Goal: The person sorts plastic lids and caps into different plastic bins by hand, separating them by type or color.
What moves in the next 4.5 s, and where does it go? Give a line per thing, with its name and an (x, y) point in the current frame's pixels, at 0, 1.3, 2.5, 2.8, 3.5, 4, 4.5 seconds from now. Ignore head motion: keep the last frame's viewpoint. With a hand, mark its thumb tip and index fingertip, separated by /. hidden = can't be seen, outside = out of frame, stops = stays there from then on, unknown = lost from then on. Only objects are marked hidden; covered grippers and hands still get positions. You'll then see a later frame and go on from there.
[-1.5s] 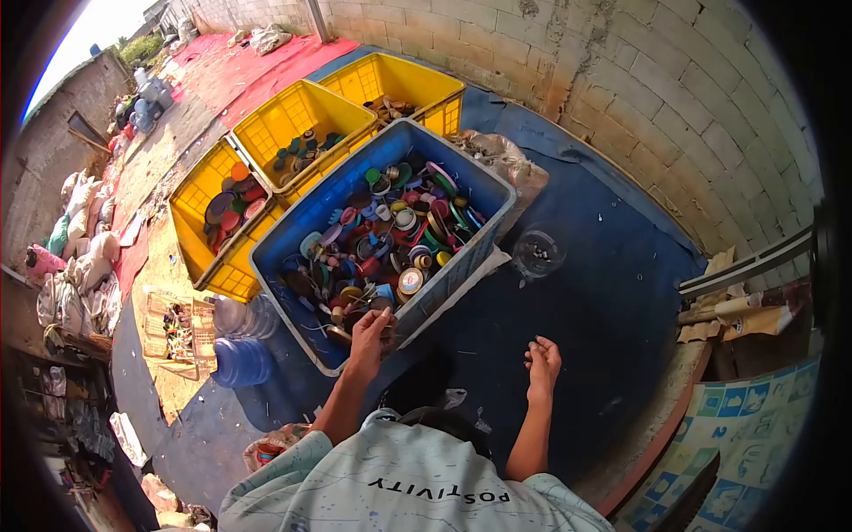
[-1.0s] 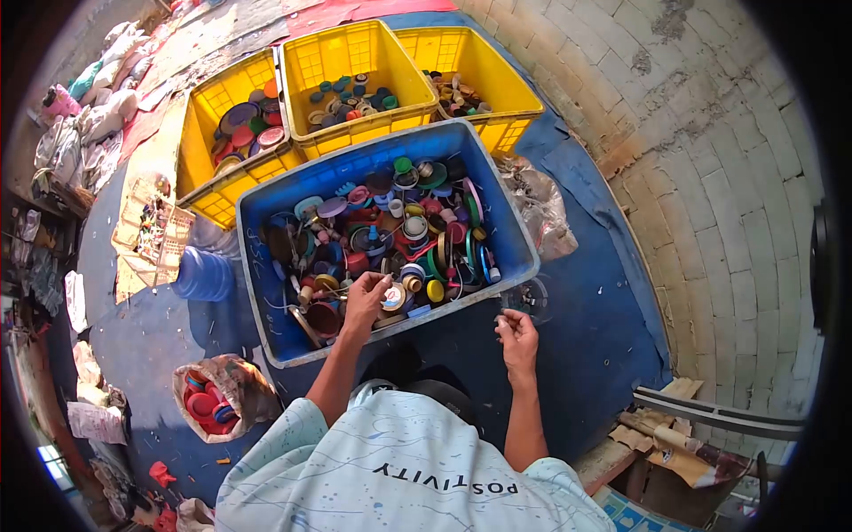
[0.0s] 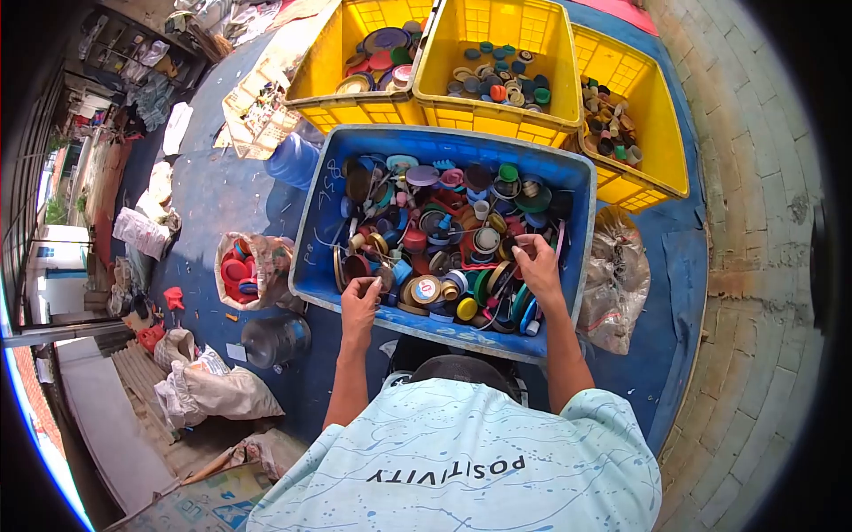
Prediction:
pink pump dispenser with tube: hidden (402, 234) (531, 240) (552, 231) (491, 234) (259, 335) (212, 332)
blue pump dispenser with tube: hidden hidden hidden hidden (382, 263) (265, 378) (212, 370)
left hand: (380, 279)/(380, 282) (331, 256)/(335, 259) (461, 227)/(462, 232) (461, 220)/(463, 223) (391, 264)/(397, 267) (272, 382)/(272, 379) (218, 372)/(217, 368)
right hand: (518, 248)/(520, 240) (398, 231)/(411, 245) (528, 287)/(524, 288) (547, 280)/(543, 281) (499, 289)/(496, 287) (282, 364)/(281, 359) (228, 356)/(229, 354)

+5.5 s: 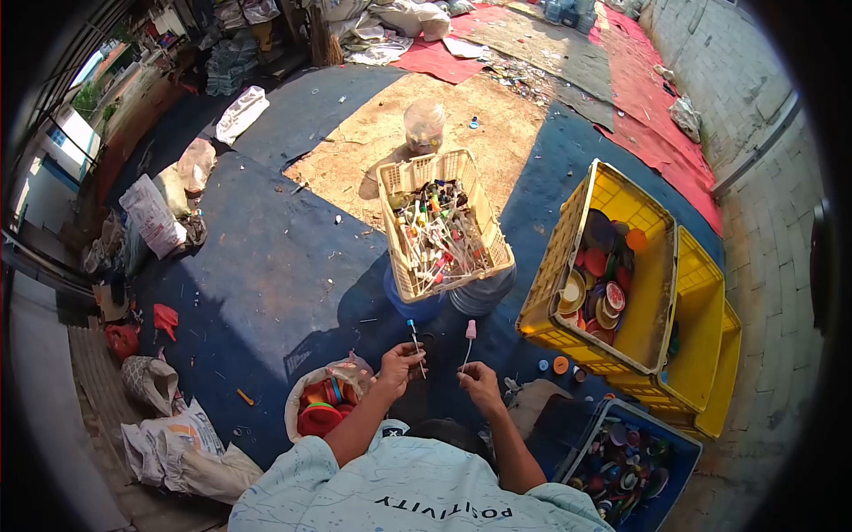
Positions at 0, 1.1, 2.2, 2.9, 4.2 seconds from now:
left hand: (423, 353)/(421, 346) (480, 297)/(476, 301) outside (634, 509)/(628, 500) (631, 508)/(624, 506)
right hand: (460, 372)/(461, 368) (499, 347)/(507, 347) outside outside (616, 514)/(620, 505)

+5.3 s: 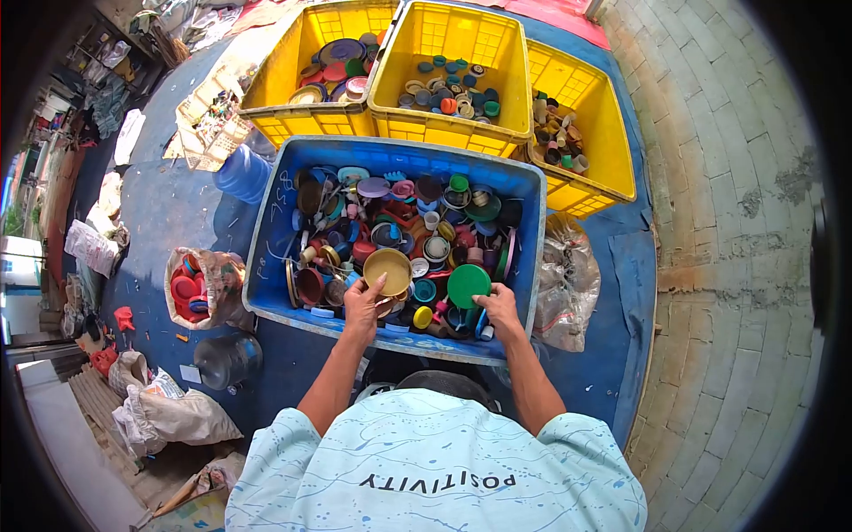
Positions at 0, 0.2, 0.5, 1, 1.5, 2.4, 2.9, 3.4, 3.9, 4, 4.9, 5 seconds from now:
tan round lid: (387, 273) (374, 277) (323, 304) (221, 331) (191, 267) (271, 100) (313, 67) (309, 64) (309, 64) (309, 64) hidden hidden
flat green lid: (469, 286) (468, 281) (433, 279) (284, 293) (236, 241) (297, 118) (340, 80) (371, 45) (371, 45) (371, 45) hidden hidden
left hand: (384, 277)/(381, 274) (367, 287)/(367, 283) (304, 325)/(303, 315) (178, 348)/(186, 344) (150, 268)/(157, 263) (234, 74)/(241, 79) (284, 39)/(288, 47) (294, 43)/(298, 52) (267, 68)/(268, 72) (260, 77)/(262, 80) (245, 261)/(244, 264) (281, 281)/(280, 283)
right hand: (473, 295)/(480, 287) (477, 293)/(480, 289) (434, 292)/(433, 287) (237, 313)/(244, 296) (195, 243)/(207, 232) (260, 91)/(274, 92) (313, 54)/(321, 55) (334, 44)/(340, 48) (296, 75)/(306, 78) (287, 87)/(298, 88) (238, 318)/(258, 314) (272, 357)/(294, 354)

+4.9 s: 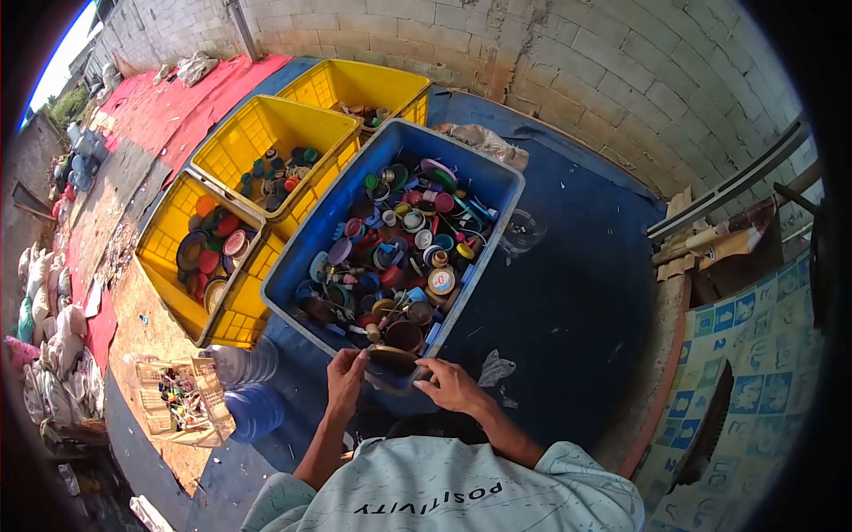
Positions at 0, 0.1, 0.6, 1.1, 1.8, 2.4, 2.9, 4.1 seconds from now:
small tan cap: hidden hidden hidden (439, 253) (415, 251) (426, 257) (423, 228) (416, 267)
left hand: (364, 353)/(365, 359) (399, 321)/(399, 327) (448, 266)/(433, 265) (449, 261)/(431, 256) (426, 244)/(410, 255) (435, 247)/(420, 256) (433, 221)/(418, 227) (420, 259)/(410, 267)
right hand: (418, 384)/(421, 363) (468, 362)/(469, 343) (559, 270)/(560, 259) (526, 196)/(521, 188) (462, 199)/(453, 192) (423, 203)/(426, 194) (448, 182)/(443, 178) (432, 193)/(422, 184)

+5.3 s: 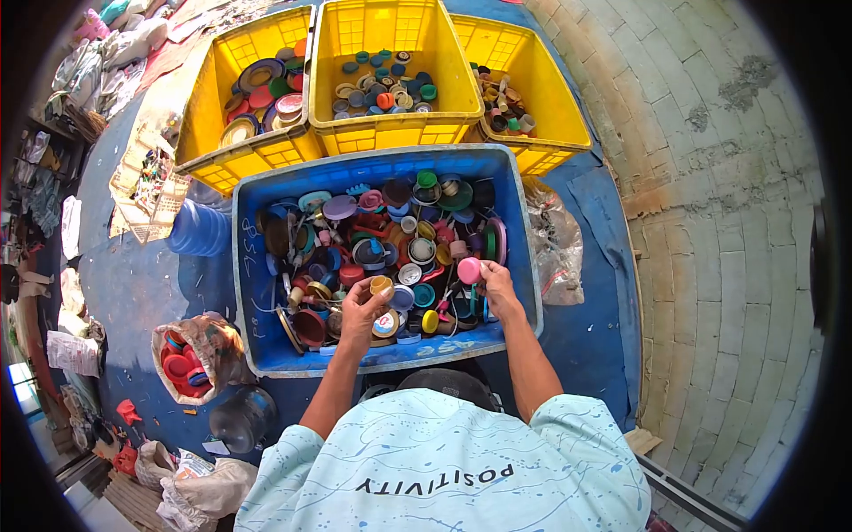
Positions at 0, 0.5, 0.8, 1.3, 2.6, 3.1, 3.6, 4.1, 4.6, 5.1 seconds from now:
small tan cap: (381, 286) (432, 280) (492, 258) (584, 204) hidden hidden hidden hidden hidden hidden
pink round cap: (470, 270) (498, 297) (562, 271) (604, 228) hidden hidden hidden hidden hidden hidden
light blue cap: hidden hidden hidden hidden hidden hidden hidden (414, 259) (445, 274) (439, 276)
left hand: (385, 290)/(380, 279) (434, 284)/(430, 270) (493, 264)/(486, 251) (587, 201)/(580, 200) (435, 267)/(438, 271) (323, 304)/(325, 304) (315, 312)/(316, 313) (357, 263)/(350, 261) (358, 250)/(351, 244) (369, 258)/(358, 248)
right hand: (481, 262)/(473, 264) (503, 283)/(496, 279) (563, 266)/(559, 258) (608, 227)/(600, 224) (579, 235)/(577, 230) (412, 279)/(414, 268) (373, 272)/(372, 259) (421, 257)/(423, 251) (454, 275)/(452, 274) (447, 276)/(445, 274)

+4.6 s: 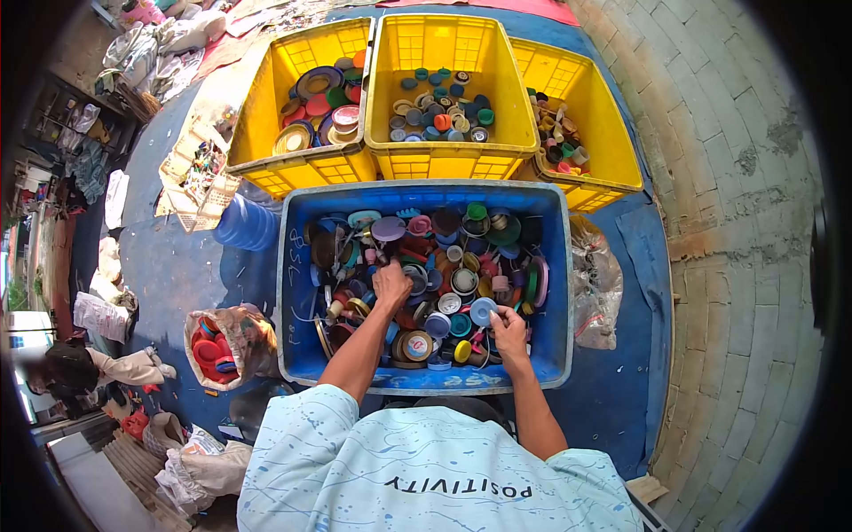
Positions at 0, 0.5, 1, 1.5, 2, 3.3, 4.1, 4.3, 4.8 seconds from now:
light blue cap: (483, 311) (477, 312) (477, 308) (481, 198) hidden hidden hidden hidden hidden
white cap with loop: hidden (412, 275) (418, 276) (427, 172) hidden hidden hidden hidden hidden
large teal lid: (512, 323) (512, 323) (512, 323) (512, 323) (512, 323) (531, 340) (590, 341) (579, 322) (471, 308)
deep green lid: hidden hidden hidden hidden hidden hidden (528, 295) (516, 290) (389, 341)
left hand: (402, 275)/(395, 267) (411, 285)/(402, 273) (410, 286)/(412, 279) (418, 177)/(421, 176) (411, 197)/(414, 200) (508, 285)/(504, 283) (522, 292)/(510, 287) (501, 294)/(497, 291) (380, 352)/(380, 349)
right hand: (492, 313)/(490, 311) (484, 314)/(483, 311) (487, 313)/(483, 306) (494, 204)/(489, 198) (547, 218)/(548, 214) (551, 357)/(557, 356) (615, 363)/(609, 362) (602, 346)/(601, 343) (488, 341)/(495, 327)

